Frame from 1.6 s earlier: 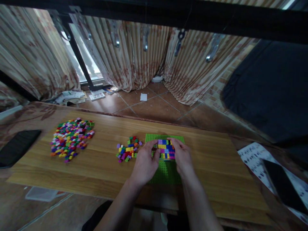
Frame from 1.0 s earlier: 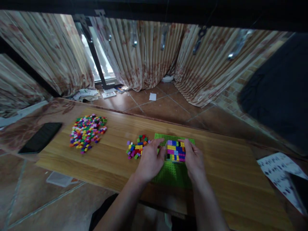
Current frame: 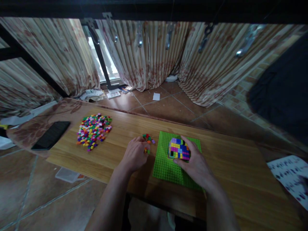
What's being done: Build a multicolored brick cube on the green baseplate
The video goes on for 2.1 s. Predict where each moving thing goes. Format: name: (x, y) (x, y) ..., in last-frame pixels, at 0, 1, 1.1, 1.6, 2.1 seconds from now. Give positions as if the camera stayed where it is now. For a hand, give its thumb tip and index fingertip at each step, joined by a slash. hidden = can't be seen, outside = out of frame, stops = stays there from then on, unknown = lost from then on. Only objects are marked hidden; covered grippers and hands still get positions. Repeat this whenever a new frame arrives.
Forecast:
left hand: (145, 153)/(150, 153) (161, 155)/(165, 154) (161, 155)/(166, 154) (162, 155)/(166, 154) (163, 154)/(166, 152)
right hand: (175, 158)/(180, 136) (210, 143)/(209, 143) (209, 143)/(209, 143) (207, 143)/(207, 142) (206, 142)/(206, 142)

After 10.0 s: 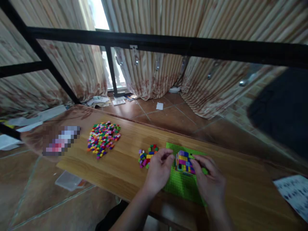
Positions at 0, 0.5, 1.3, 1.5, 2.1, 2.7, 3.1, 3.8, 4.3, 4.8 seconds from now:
small lime green brick: (191, 158) (200, 160) (195, 158) (196, 157) (194, 155) (195, 157) (196, 159) stops
left hand: (174, 157)/(175, 155) (180, 161)/(181, 156) (180, 162)/(182, 156) (181, 162)/(182, 157) (181, 162)/(183, 159) (179, 161)/(180, 156) unknown
right hand: (193, 161)/(192, 158) (203, 161)/(200, 160) (198, 161)/(195, 160) (199, 160)/(197, 159) (195, 155)/(194, 152) (196, 156)/(193, 153) (206, 154)/(201, 155) (205, 156)/(203, 157) (206, 157)/(204, 156) (210, 156)/(209, 156)

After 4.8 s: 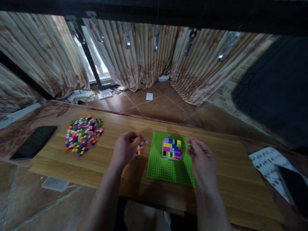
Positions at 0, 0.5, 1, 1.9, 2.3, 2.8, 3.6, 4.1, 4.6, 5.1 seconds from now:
small lime green brick: hidden (162, 151) (166, 151) (180, 147) stops
left hand: (141, 139)/(142, 139) (163, 149)/(164, 145) (166, 150)/(166, 151) (164, 146)/(166, 151) (165, 147)/(166, 151) (165, 147)/(166, 151) (154, 143)/(155, 147) (135, 147)/(140, 146) (140, 148)/(143, 149) (153, 146)/(154, 147)
right hand: (192, 141)/(191, 140) (164, 156)/(162, 148) (166, 154)/(164, 151) (183, 149)/(181, 148) (180, 149)/(179, 148) (179, 147)/(182, 143) (182, 147)/(183, 144) (189, 145)/(191, 143) (187, 145)/(188, 143) (187, 144)/(188, 141)

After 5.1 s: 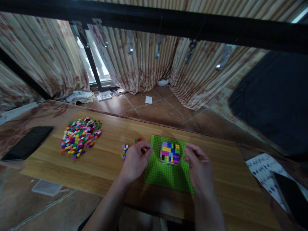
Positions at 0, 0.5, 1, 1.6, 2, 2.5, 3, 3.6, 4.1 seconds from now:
small lavender brick: hidden (163, 153) (165, 153) (173, 150) stops
left hand: (152, 149)/(153, 151) (168, 155)/(163, 154) (166, 153)/(166, 154) (162, 150)/(162, 151) (162, 151)/(163, 152) (161, 152)/(163, 153) (160, 151)/(161, 152) (151, 145)/(152, 147) (137, 146)/(142, 145)
right hand: (185, 149)/(187, 146) (164, 157)/(162, 151) (166, 156)/(163, 154) (177, 151)/(175, 149) (175, 151)/(174, 149) (175, 148)/(175, 143) (173, 146)/(174, 143) (176, 146)/(176, 143) (187, 146)/(186, 146)

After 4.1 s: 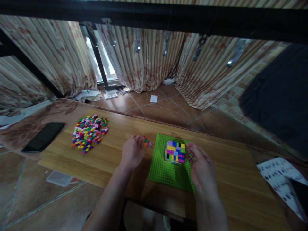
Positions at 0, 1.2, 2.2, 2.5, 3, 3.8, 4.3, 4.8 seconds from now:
small light purple brick: hidden (152, 146) (178, 149) (178, 149) (179, 149) (179, 148) (183, 150) (183, 150)
left hand: (142, 143)/(146, 143) (160, 145)/(162, 146) (167, 148)/(166, 146) (167, 149)/(167, 147) (166, 149)/(166, 148) (164, 148)/(164, 147) (161, 146)/(161, 145) (135, 139)/(137, 138)
right hand: (193, 145)/(191, 146) (192, 146)/(192, 145) (180, 152)/(178, 150) (179, 151)/(179, 150) (181, 148)/(181, 145) (179, 146)/(180, 142) (192, 144)/(189, 143) (198, 146)/(195, 147)

